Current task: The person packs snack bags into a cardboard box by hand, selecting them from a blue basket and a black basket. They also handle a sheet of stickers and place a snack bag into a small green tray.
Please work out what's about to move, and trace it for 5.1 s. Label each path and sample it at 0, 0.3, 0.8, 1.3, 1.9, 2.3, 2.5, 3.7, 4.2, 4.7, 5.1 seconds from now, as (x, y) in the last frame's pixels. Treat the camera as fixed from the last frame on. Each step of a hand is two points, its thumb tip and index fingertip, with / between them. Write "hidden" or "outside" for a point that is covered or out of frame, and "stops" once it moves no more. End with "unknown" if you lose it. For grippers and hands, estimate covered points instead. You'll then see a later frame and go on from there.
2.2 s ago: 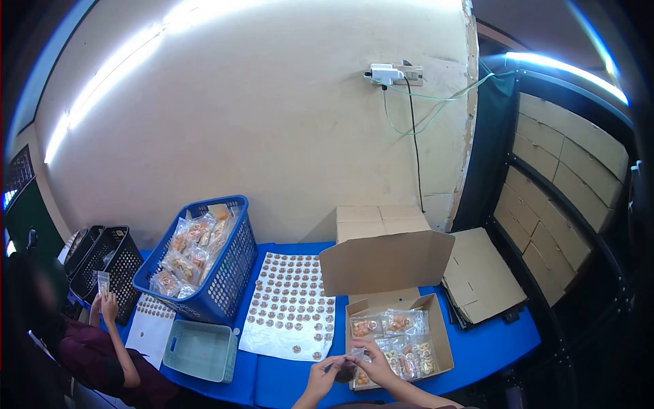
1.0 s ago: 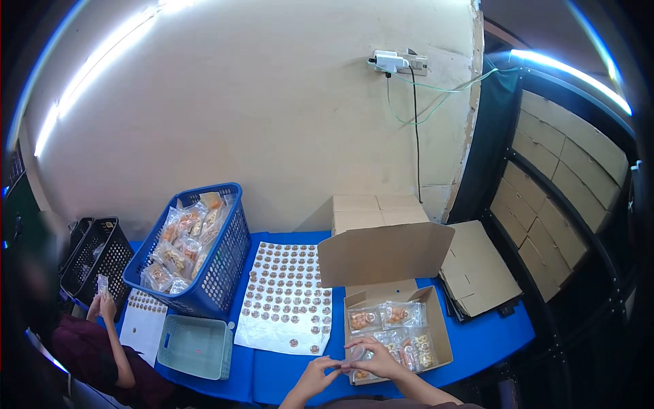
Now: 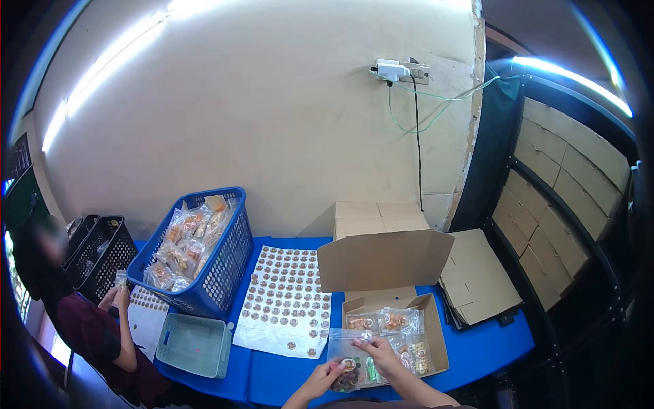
clear bag of dark brown snacks: (347, 361) (344, 363) (354, 342) (336, 370) (334, 352) (343, 365) (337, 359) (341, 362) (339, 354) (343, 367) (346, 349)
left hand: (343, 366)/(346, 362) (338, 363)/(340, 358) (330, 356)/(329, 342) (333, 359)/(339, 358) (341, 366)/(328, 340) (334, 360)/(338, 357) (331, 358)/(335, 352) (327, 355)/(331, 352) (347, 367)/(343, 349) (330, 361)/(342, 357) (354, 374)/(345, 346)
right hand: (357, 344)/(351, 344) (354, 355)/(349, 356) (365, 343)/(353, 338) (345, 355)/(352, 333) (341, 360)/(333, 344) (342, 356)/(342, 352) (346, 352)/(343, 352) (352, 352)/(341, 352) (345, 355)/(345, 337) (355, 349)/(345, 350) (355, 349)/(348, 341)

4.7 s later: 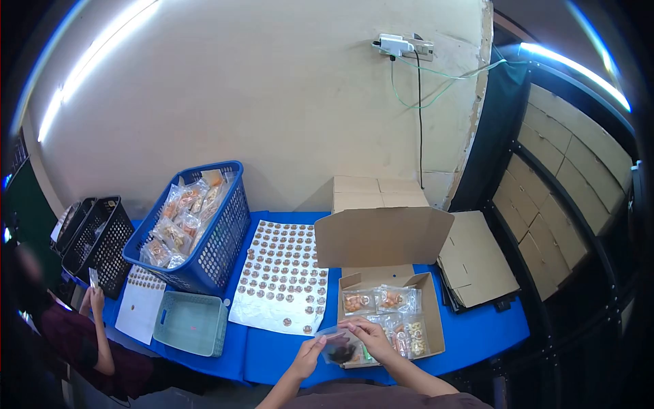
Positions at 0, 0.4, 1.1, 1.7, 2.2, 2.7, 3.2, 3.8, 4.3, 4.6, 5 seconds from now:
clear bag of dark brown snacks: (338, 346) (341, 326) (352, 332) (344, 335) (335, 334) (341, 334) (337, 318) (350, 324) (352, 310) (342, 322) (350, 334)
left hand: (325, 338)/(338, 335) (349, 354)/(341, 324) (348, 349)/(341, 331) (328, 339)/(332, 326) (331, 339)/(332, 327) (336, 342)/(330, 334) (326, 327)/(325, 311) (337, 322)/(344, 321) (341, 333)/(333, 308) (339, 326)/(339, 318) (345, 332)/(349, 330)
right hand: (351, 327)/(341, 327) (351, 327)/(344, 318) (341, 334)/(352, 306) (353, 324)/(345, 329) (342, 340)/(339, 324) (350, 328)/(345, 329) (350, 313)/(342, 307) (351, 318)/(349, 316) (378, 299)/(361, 296) (361, 316)/(363, 300) (367, 312)/(361, 311)

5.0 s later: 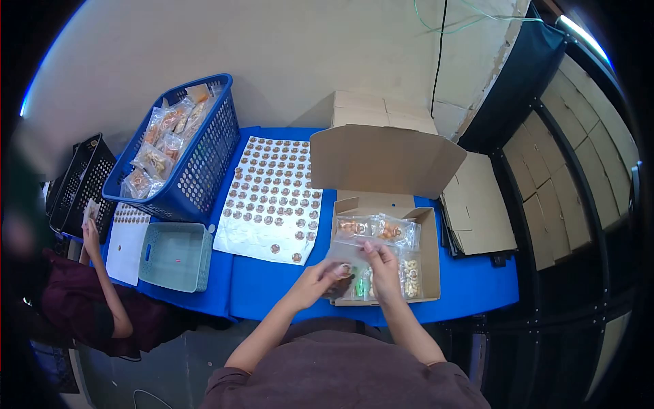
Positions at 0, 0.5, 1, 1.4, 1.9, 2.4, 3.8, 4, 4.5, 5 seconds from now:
clear bag of dark brown snacks: (344, 269) (383, 236) (353, 273) stops
left hand: (339, 269)/(344, 265) (309, 252)/(316, 247) (183, 206)/(167, 186) (173, 176)/(173, 167) (180, 177)/(179, 167) (179, 177)/(177, 163) (169, 171)/(160, 152) (175, 175)/(169, 158) (164, 173)/(151, 150) (168, 149)/(168, 119)
right hand: (367, 247)/(360, 244) (393, 240)/(384, 239) (357, 263)/(383, 244) (382, 263)/(401, 244) (382, 265)/(393, 248) (381, 267)/(390, 252) (395, 266)/(412, 250) (394, 267)/(409, 252) (388, 263)/(399, 247) (385, 267)/(394, 248)

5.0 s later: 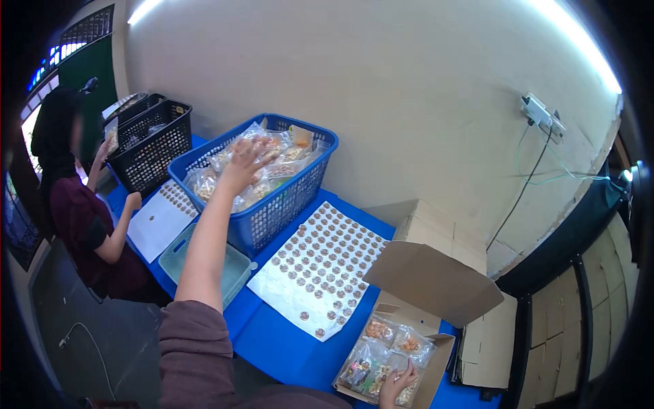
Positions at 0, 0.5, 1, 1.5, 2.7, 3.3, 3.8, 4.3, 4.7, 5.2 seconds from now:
clear bag of pale yellow snacks: hidden hidden hidden hidden hidden hidden (259, 135) (263, 135) (324, 174) (324, 332)
left hand: (258, 179)/(275, 153) (266, 156)/(274, 140) (257, 196)/(254, 186) (245, 170)/(233, 151) (274, 195)/(257, 187) (259, 209)/(254, 204) (254, 151)/(261, 128) (268, 139)/(267, 115) (313, 157)/(324, 159) (327, 310)/(327, 305)
right hand: (395, 374)/(411, 361) (415, 364)/(428, 358) (432, 360)/(438, 356) (440, 363)/(449, 359) (442, 359)/(443, 354) (440, 357)/(440, 352) unknown

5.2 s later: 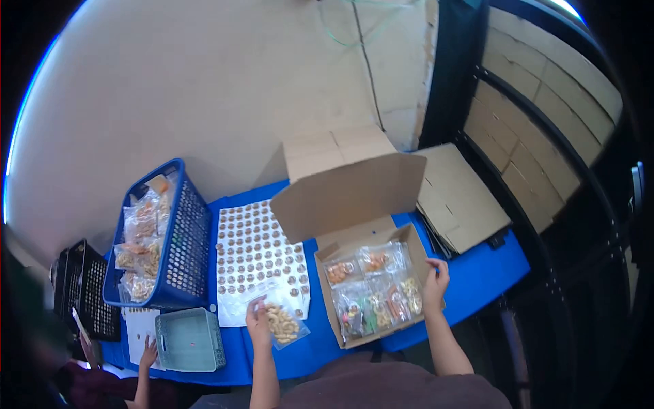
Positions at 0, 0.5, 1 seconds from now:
clear bag of pale yellow snacks: (278, 320) (308, 323) (308, 307)
left hand: (262, 303)/(262, 298) (294, 311)/(287, 306) (319, 317)/(308, 305)
right hand: (432, 269)/(427, 264) (334, 324)/(329, 311) (328, 324)/(318, 310)

